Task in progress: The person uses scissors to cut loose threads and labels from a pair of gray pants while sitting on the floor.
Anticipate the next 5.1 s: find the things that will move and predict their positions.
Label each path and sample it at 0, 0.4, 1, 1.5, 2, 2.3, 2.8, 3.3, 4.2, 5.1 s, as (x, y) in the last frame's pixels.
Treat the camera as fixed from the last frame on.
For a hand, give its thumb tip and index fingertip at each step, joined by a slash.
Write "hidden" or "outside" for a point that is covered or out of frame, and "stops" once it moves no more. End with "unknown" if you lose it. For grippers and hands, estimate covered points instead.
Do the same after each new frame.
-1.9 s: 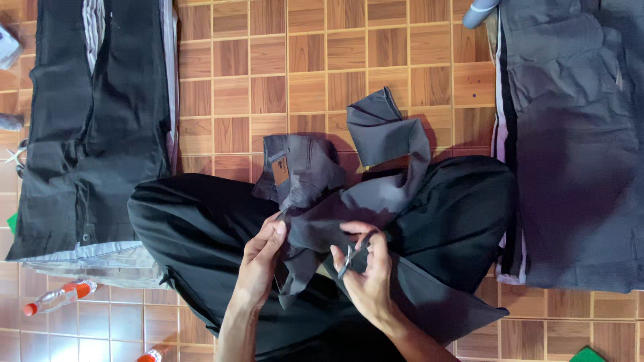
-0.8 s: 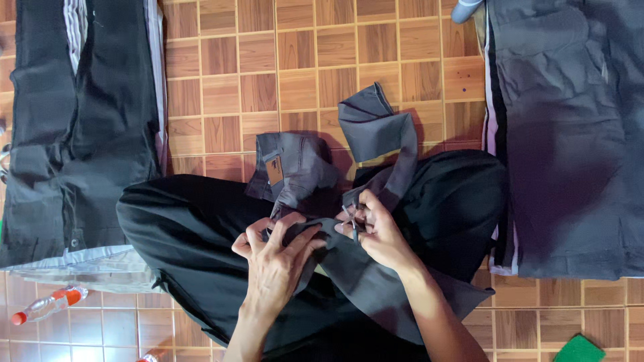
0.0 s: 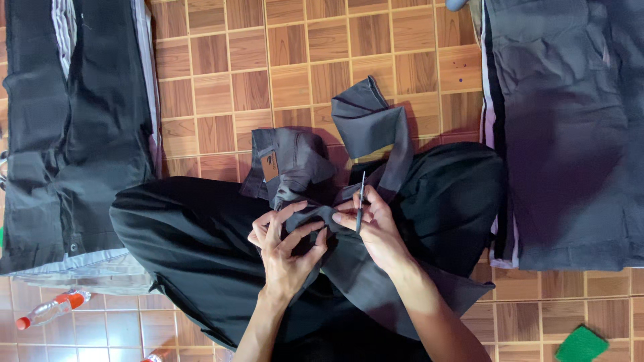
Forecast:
gray pants with brown leather patch: (322, 211) (323, 211) (318, 214) (315, 219) (313, 219) (307, 220) (312, 215) (304, 207) stops
black-handled scissors: (360, 204) (361, 204) (364, 201) (365, 199) (365, 201) (359, 208) (374, 208) (347, 237) (341, 226) (358, 228)
left hand: (325, 230)/(323, 224) (322, 229)/(323, 227) (257, 271)/(252, 264) outside/(205, 357) (203, 360)/(203, 361) (177, 353)/(169, 348) (285, 258)/(267, 235) (268, 249)/(228, 213) (283, 243)/(285, 222) (294, 249)/(275, 232)
right hand: (335, 217)/(356, 209) (335, 218)/(356, 208) (337, 217)/(357, 206) (337, 220)/(357, 209) (337, 220)/(357, 210) (331, 227)/(354, 215) (349, 216)/(365, 207) (340, 239)/(336, 224) (317, 237)/(343, 226) (327, 238)/(346, 231)

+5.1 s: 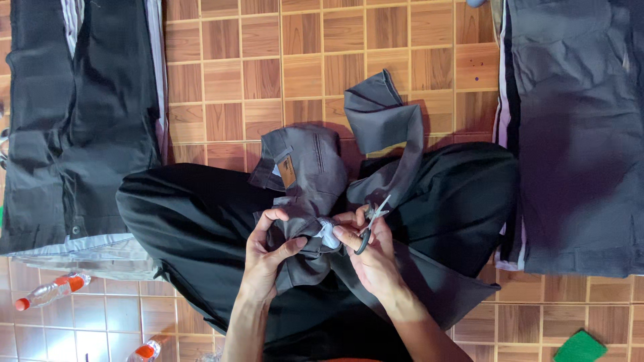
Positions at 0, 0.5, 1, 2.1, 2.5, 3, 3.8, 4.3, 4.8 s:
black-handled scissors: (370, 223) (375, 224) (355, 231) (382, 222) (384, 223) (382, 224) (380, 224) (358, 250) (354, 250)
left hand: (305, 241)/(286, 223) (318, 249)/(301, 218) (309, 242)/(293, 216) (300, 238)/(279, 220) (331, 255)/(321, 238) (319, 253)/(321, 242) (281, 243)/(288, 242) (317, 231)/(317, 221) (322, 232)/(326, 218)
right hand: (338, 231)/(357, 226) (338, 233)/(357, 226) (334, 237)/(356, 228) (346, 228)/(366, 227) (346, 230)/(364, 227) (345, 231)/(363, 228) (344, 232)/(361, 227) (333, 246)/(354, 241) (332, 247)/(352, 244)

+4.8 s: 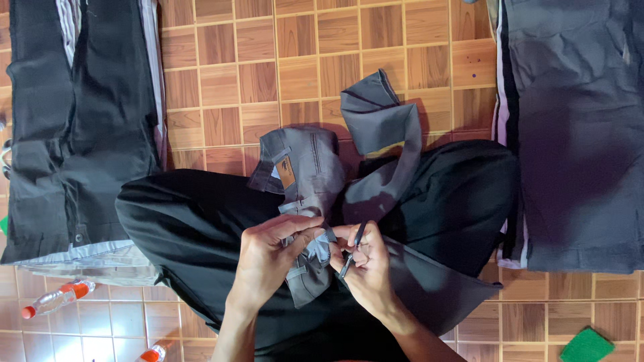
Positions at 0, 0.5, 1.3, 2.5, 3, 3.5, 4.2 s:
gray pants with brown leather patch: (320, 199) (323, 197) (312, 203) (305, 208) (312, 210) (322, 209) (307, 213)
black-handled scissors: (352, 251) (355, 248) (361, 240) (362, 234) (364, 240) (376, 242) (337, 265)
left hand: (318, 234)/(322, 221) (304, 224)/(285, 230) (214, 282)/(186, 294) outside/(181, 335) (185, 295)/(176, 286) (306, 233)/(278, 212) (274, 258)/(262, 242)
right hand: (330, 249)/(350, 246) (332, 245)/(351, 244) (336, 241)/(356, 237) (331, 238)/(350, 232) (342, 245)/(355, 237) (352, 243)/(371, 238) (325, 260)/(340, 256)

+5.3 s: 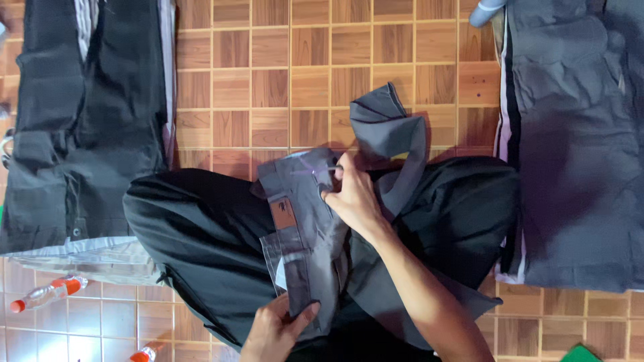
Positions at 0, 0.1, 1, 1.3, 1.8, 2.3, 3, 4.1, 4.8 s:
gray pants with brown leather patch: (327, 226) (325, 230) (329, 213) (327, 224) (331, 234) (333, 223) (340, 224) (339, 224) (331, 234)
black-handled scissors: (330, 173) (334, 174) (363, 173) (347, 187) (325, 199) (374, 166) (363, 171) (358, 176) (346, 203)
left hand: (315, 308)/(302, 316) (307, 298)/(275, 317) (314, 195)/(306, 187) (310, 188)/(297, 193) (320, 196)/(307, 201) (305, 190)/(292, 195) (326, 192)/(322, 174) (322, 177)/(324, 177) (315, 177)/(318, 175)
right hand: (325, 194)/(337, 170) (334, 189)/(339, 166) (328, 174)/(352, 169) (314, 198)/(345, 167) (332, 194)/(337, 178) (337, 172)/(360, 167) (334, 177)/(353, 173) (334, 180)/(351, 173) (331, 220)/(361, 246)

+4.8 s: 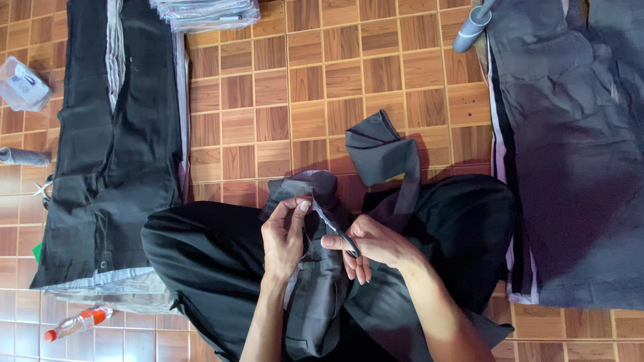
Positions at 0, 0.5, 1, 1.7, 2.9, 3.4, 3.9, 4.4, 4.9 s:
gray pants with brown leather patch: (324, 256) (324, 257) (324, 244) (339, 244) (347, 236) (348, 238) (351, 238) stops
black-handled scissors: (334, 226) (333, 224) (335, 203) (345, 188) (372, 195) (365, 197) (377, 182) stops
left hand: (306, 202)/(310, 201) (307, 202)/(310, 201) (283, 225)/(290, 227) outside/(219, 358) (314, 196)/(310, 196) (313, 210)/(309, 212) (313, 202)/(284, 201) (346, 208)/(332, 191) (319, 204)/(319, 203)
right hand: (319, 242)/(351, 267) (318, 240)/(350, 263) (318, 213)/(338, 196) (342, 204)/(356, 195) (350, 190)/(369, 188) (336, 202)/(354, 193) (342, 191)/(363, 189) stops

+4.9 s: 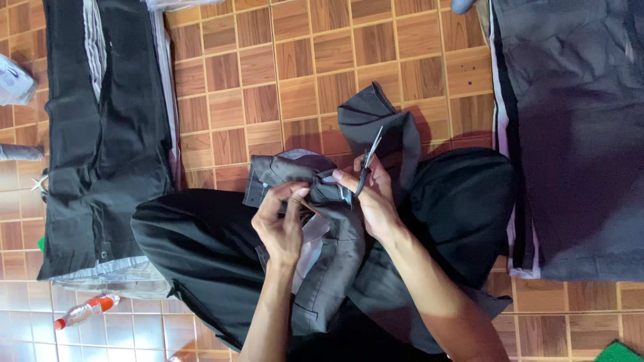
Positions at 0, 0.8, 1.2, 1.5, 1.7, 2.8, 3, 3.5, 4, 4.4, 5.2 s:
gray pants with brown leather patch: (344, 223) (340, 224) (334, 227) (332, 245) (329, 257) (317, 259) (318, 259) (319, 251) (336, 230) (335, 232) (340, 223)
black-handled scissors: (367, 164) (350, 178) (336, 185) (328, 215) (306, 222) (314, 217) (312, 215) (316, 206) (337, 151) (341, 149) (336, 161)
left hand: (305, 188)/(305, 186) (309, 200)/(303, 194) (293, 196)/(286, 195) (283, 201)/(269, 215) (279, 204)/(261, 225) (281, 202)/(263, 227) (283, 202)/(264, 227) (265, 206)/(247, 235) (191, 352)/(189, 348) outside (171, 299)/(165, 294)
right hand: (335, 174)/(355, 170) (323, 185)/(343, 177) (319, 194)/(338, 183) (326, 224)/(329, 219) (317, 239)/(336, 249) (313, 233)/(342, 228) (312, 231)/(341, 227) (313, 224)/(342, 220) (326, 162)/(344, 171) (332, 160)/(356, 173) (328, 169)/(343, 157)

